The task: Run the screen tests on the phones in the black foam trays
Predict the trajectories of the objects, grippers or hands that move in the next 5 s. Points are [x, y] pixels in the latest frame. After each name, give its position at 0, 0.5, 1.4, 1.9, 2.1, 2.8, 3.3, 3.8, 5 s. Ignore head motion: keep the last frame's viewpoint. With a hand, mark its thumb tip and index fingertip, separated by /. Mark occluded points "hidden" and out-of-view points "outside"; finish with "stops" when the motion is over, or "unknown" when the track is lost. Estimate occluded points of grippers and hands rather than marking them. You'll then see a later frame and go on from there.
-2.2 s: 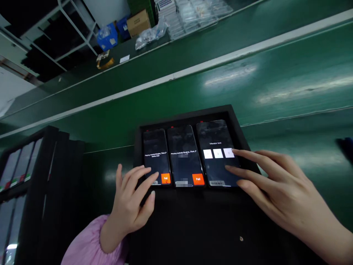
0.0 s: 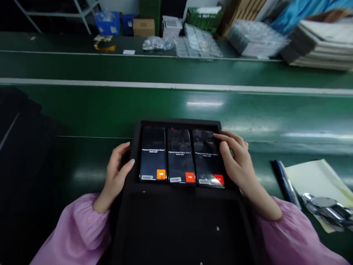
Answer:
left hand: [133, 160]/[129, 146] [133, 162]/[132, 145] [134, 158]/[134, 142] [145, 131]/[148, 127] [144, 133]/[148, 127] [145, 137]/[151, 126] [141, 138]/[146, 133] [142, 142]/[149, 138] [174, 175]/[184, 170]
right hand: [221, 143]/[213, 137] [213, 139]/[219, 129] [188, 178]/[175, 172] [190, 190]/[178, 180] [188, 192]/[177, 181] [176, 138]/[174, 130] [182, 136]/[173, 138] [175, 141]/[171, 140] [222, 189]/[205, 180]

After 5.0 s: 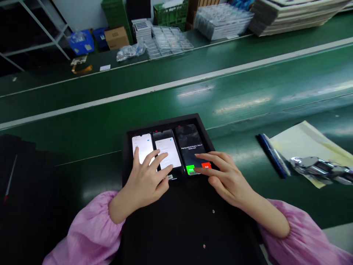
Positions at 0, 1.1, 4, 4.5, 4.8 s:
black foam tray with three phones: [176, 193] [176, 193] [228, 83] [232, 86] [234, 88]
left hand: [164, 175]/[173, 168] [136, 164]/[146, 157] unknown
right hand: [205, 177]/[193, 172] [186, 132]/[179, 129] [274, 75]/[278, 73] unknown

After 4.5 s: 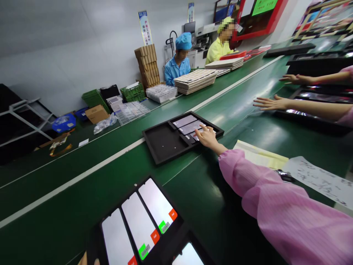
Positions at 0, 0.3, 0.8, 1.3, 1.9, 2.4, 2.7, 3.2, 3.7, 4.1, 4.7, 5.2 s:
black foam tray with three phones: [180, 136] [182, 136] [191, 138] stops
black foam tray with six phones: hidden hidden [157, 254] outside stops
clear screen film with barcode label: hidden hidden outside outside outside outside outside [179, 258] [180, 252] outside [177, 264] [178, 252]

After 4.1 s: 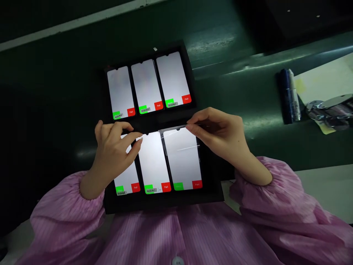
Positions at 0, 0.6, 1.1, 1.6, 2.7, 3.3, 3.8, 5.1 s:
clear screen film with barcode label: [176, 135] [170, 131] [176, 123] [184, 159] stops
clear screen film with barcode label: [153, 162] [153, 162] [153, 162] [153, 162] [153, 162] [145, 165] [144, 132] [153, 163]
left hand: [138, 138]/[140, 137] [176, 179]/[183, 164] [178, 191]/[188, 178] [135, 139]/[137, 134] unknown
right hand: [188, 124]/[191, 127] [184, 125]/[183, 128] [191, 120]/[191, 122] [190, 173]/[182, 175] [192, 149]/[189, 138] [153, 171]/[156, 179] [149, 125]/[150, 127] unknown

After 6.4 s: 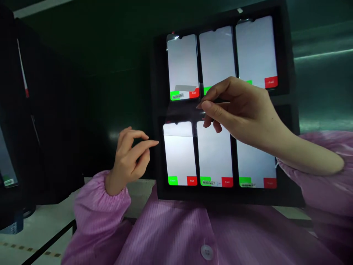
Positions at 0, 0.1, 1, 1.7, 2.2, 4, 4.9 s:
black foam tray with six phones: [221, 109] [221, 109] [221, 109] [225, 108] [225, 117] [227, 114] [227, 114]
clear screen film with barcode label: [181, 112] [181, 111] hidden [178, 153] stops
clear screen film with barcode label: [256, 53] [256, 53] [256, 53] [256, 53] [256, 53] [256, 53] [280, 8]
left hand: [145, 146]/[157, 142] [145, 153]/[158, 147] [156, 196]/[171, 187] [149, 147]/[145, 127] [216, 219]/[221, 203] [226, 54]/[232, 54] [211, 56]/[206, 46]

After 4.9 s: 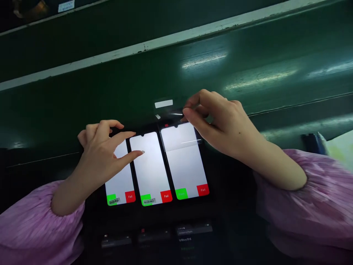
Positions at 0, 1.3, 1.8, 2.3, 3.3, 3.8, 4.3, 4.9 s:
clear screen film with barcode label: [174, 124] [174, 168] stops
clear screen film with barcode label: [151, 169] [151, 169] [139, 147] [133, 137] [133, 175] stops
clear screen film with barcode label: [120, 177] [120, 177] [120, 177] [120, 177] [120, 177] [120, 177] [104, 147] [114, 142]
left hand: [137, 147]/[133, 136] [90, 224]/[106, 230] [111, 152]/[102, 143] [101, 151]/[104, 151] [44, 217]/[58, 219] [85, 148]/[103, 141] [68, 154]/[87, 145] [81, 188]/[88, 180]

